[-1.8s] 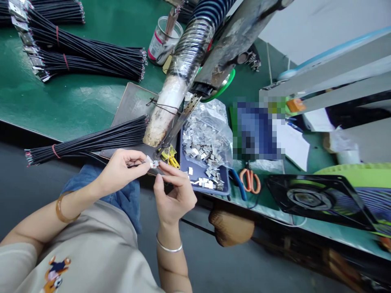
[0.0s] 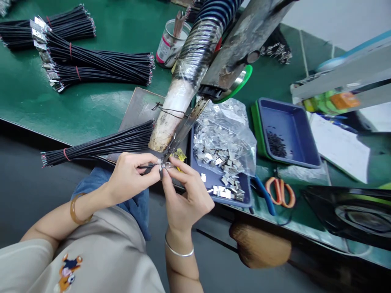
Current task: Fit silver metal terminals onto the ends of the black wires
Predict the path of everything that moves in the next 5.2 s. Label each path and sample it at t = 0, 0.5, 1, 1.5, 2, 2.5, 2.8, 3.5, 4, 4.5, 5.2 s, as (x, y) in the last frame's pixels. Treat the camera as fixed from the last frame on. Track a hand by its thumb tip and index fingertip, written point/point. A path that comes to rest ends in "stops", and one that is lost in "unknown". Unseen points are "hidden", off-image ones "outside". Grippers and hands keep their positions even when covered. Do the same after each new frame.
black wire: (146, 167) (144, 170) (138, 180) (137, 174) (140, 176) (140, 170) (142, 165) (142, 168) (127, 166) hidden hidden
silver metal terminal: (167, 165) (165, 170) (162, 183) (158, 176) (162, 173) (163, 170) (164, 164) (162, 168) (145, 161) hidden hidden
left hand: (157, 168)/(160, 173) (158, 173)/(161, 178) (152, 183)/(151, 196) (153, 181)/(157, 186) (153, 178)/(155, 182) (156, 170)/(153, 178) (157, 166)/(153, 173) (157, 170)/(155, 177) (143, 161)/(147, 163) (141, 160)/(146, 163) (156, 176)/(157, 179)
right hand: (163, 170)/(164, 172) (165, 176)/(165, 177) (170, 174)/(170, 178) (156, 178)/(153, 179) (159, 177)/(158, 182) (176, 181)/(179, 179) (164, 171)/(165, 172) (167, 177)/(167, 178) (212, 179)/(217, 186) (207, 173)/(207, 178) (164, 176)/(161, 178)

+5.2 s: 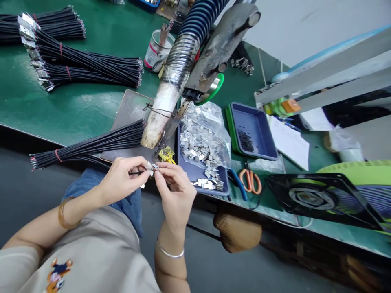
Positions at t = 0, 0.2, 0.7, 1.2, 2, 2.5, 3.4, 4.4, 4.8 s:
black wire: (135, 173) (136, 171) (138, 174) (136, 175) (134, 169) (136, 165) (137, 162) stops
silver metal terminal: (155, 167) (155, 167) (154, 171) (153, 173) (163, 169) (156, 165) (156, 161) stops
left hand: (149, 172)/(150, 175) (150, 172)/(151, 175) (148, 174)/(151, 177) (146, 174)/(149, 179) (150, 174)/(149, 177) (152, 168)/(152, 172) (152, 164)/(153, 170) (151, 165)/(152, 170) (152, 163)/(153, 167)
right hand: (157, 172)/(154, 173) (157, 171)/(154, 174) (156, 175)/(153, 176) (155, 176)/(151, 177) (167, 180)/(165, 177) (157, 175)/(159, 177) (155, 166)/(156, 169) (158, 170)/(157, 172) (157, 169)/(157, 174)

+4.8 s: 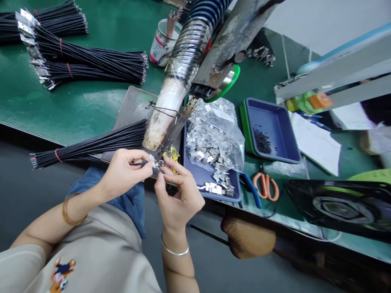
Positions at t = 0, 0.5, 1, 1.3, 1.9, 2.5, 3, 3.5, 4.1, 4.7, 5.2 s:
black wire: (139, 164) (139, 167) (140, 175) (135, 181) (136, 169) (138, 164) (141, 184) (124, 175) hidden hidden hidden
silver metal terminal: (159, 164) (159, 165) (162, 178) (156, 181) (157, 170) (158, 163) (158, 187) (141, 172) hidden hidden hidden
silver metal terminal: hidden hidden hidden hidden hidden hidden hidden hidden hidden (191, 175) (156, 171)
left hand: (154, 166)/(156, 169) (153, 170)/(156, 173) (153, 178)/(153, 182) (149, 184)/(151, 190) (154, 173)/(149, 179) (155, 167)/(154, 171) (149, 190)/(146, 195) (139, 172)/(141, 175) (139, 155)/(141, 156) (148, 177)/(150, 181) (151, 177)/(152, 179)
right hand: (159, 172)/(159, 178) (157, 172)/(158, 178) (163, 179)/(164, 182) (161, 174)/(162, 178) (159, 177)/(158, 181) (157, 171)/(158, 177) (191, 185)/(190, 187) (208, 167)/(211, 175) (198, 170)/(203, 174) (194, 177)/(195, 183) (157, 176)/(154, 177)

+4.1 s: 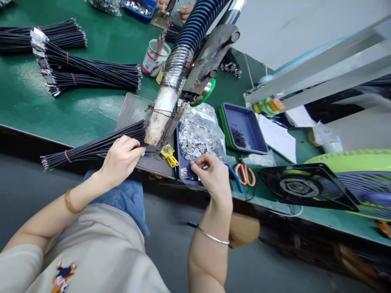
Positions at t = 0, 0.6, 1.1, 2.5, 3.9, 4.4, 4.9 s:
black wire: hidden (145, 172) (142, 168) (143, 159) (144, 158) (144, 158) (146, 164)
silver metal terminal: hidden (188, 165) (158, 164) (161, 159) (160, 157) (162, 157) (163, 163)
left hand: (143, 151)/(144, 153) (152, 170)/(153, 174) (154, 169)/(155, 172) (156, 161)/(157, 167) (157, 159)/(156, 163) (156, 160)/(157, 164) (153, 165)/(156, 171)
right hand: (192, 164)/(196, 167) (191, 166)/(192, 171) (159, 169)/(157, 169) (159, 170)/(159, 174) (160, 165)/(161, 167) (159, 162)/(161, 163) (164, 168)/(166, 169)

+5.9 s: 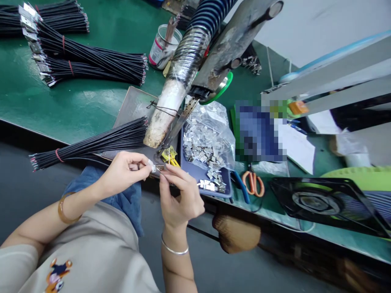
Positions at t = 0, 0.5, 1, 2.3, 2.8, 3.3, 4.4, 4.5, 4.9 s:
black wire: (136, 167) (140, 160) (139, 160) (139, 162) (139, 162) (137, 167) (140, 182) (139, 185) hidden
silver metal terminal: (159, 168) (159, 160) (158, 160) (159, 160) (158, 164) (159, 167) (158, 186) (155, 191) hidden
left hand: (156, 171)/(151, 176) (155, 160)/(150, 166) (153, 161)/(150, 167) (154, 162)/(151, 168) (153, 165)/(149, 172) (154, 169)/(149, 176) (148, 186)/(146, 194) (147, 189)/(147, 197) (140, 149)/(139, 156)
right hand: (161, 173)/(162, 177) (159, 166)/(161, 170) (159, 170)/(159, 176) (159, 166)/(159, 168) (158, 169)/(159, 172) (189, 194)/(204, 191) unknown

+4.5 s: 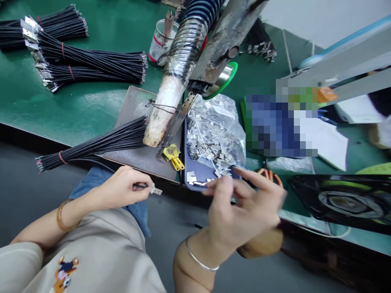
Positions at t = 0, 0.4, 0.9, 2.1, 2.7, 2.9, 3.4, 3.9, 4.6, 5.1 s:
black wire: hidden hidden (142, 180) (141, 173) (138, 168) (138, 168) (137, 163) (139, 161) (140, 159) (140, 163)
silver metal terminal: hidden hidden (200, 173) (160, 172) (164, 167) (160, 169) (158, 163) (159, 159) (159, 157) (160, 160)
left hand: (148, 189)/(149, 197) (141, 149)/(141, 156) (148, 179)/(153, 183) (154, 178)/(154, 179) (154, 172)/(156, 173) (153, 175)/(155, 177) (154, 167)/(152, 173) (153, 165)/(157, 166) (152, 162)/(156, 164) (151, 165)/(152, 170)
right hand: (215, 177)/(216, 174) (195, 157)/(198, 163) (201, 171)/(208, 181) (160, 174)/(158, 177) (165, 177)/(167, 176) (168, 176)/(167, 177) (158, 175)/(159, 179) (159, 169)/(160, 173) stops

